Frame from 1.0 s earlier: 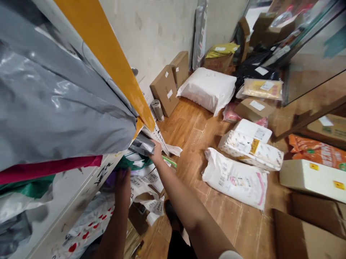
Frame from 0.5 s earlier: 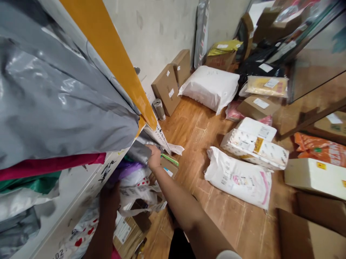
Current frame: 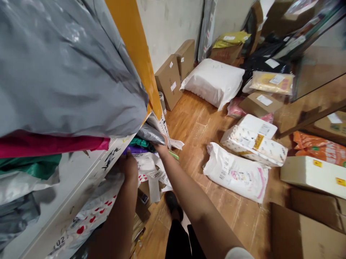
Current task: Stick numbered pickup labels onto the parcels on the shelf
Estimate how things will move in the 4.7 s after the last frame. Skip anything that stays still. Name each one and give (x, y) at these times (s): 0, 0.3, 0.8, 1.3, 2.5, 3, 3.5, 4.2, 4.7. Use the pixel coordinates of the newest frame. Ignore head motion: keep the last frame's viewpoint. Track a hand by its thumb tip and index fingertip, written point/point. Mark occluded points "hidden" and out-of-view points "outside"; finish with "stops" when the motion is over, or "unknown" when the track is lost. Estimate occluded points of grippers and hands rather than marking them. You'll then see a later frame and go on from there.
small dark gray plastic parcel: (150, 135) (152, 137) (149, 140) (139, 147) (144, 146) stops
strip of numbered pickup labels: (152, 176) (156, 174) (149, 179) (142, 183) outside outside outside outside (142, 240)
purple plastic parcel: (134, 150) (133, 156) (132, 161) (132, 166) (143, 164) stops
pickup label numbered 2003: hidden hidden hidden hidden hidden (231, 160) (169, 213) (154, 226) hidden
left hand: (133, 148)/(129, 147) (142, 155)/(126, 151) unknown
right hand: (148, 138)/(150, 137) (150, 141)/(150, 139) (151, 144)/(149, 140) (141, 140)/(137, 137) outside/(140, 236) (226, 230)/(208, 197) outside outside (143, 193)/(145, 195)

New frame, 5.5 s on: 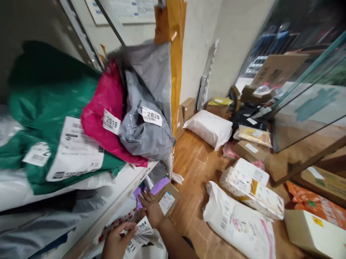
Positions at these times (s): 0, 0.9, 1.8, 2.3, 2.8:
strip of numbered pickup labels: (142, 239) (161, 233) (165, 200) (165, 184) (156, 195)
right hand: (141, 207)/(137, 197) (164, 218)/(162, 217) (174, 197)/(169, 200) (169, 166)/(165, 168) (165, 185)/(165, 188)

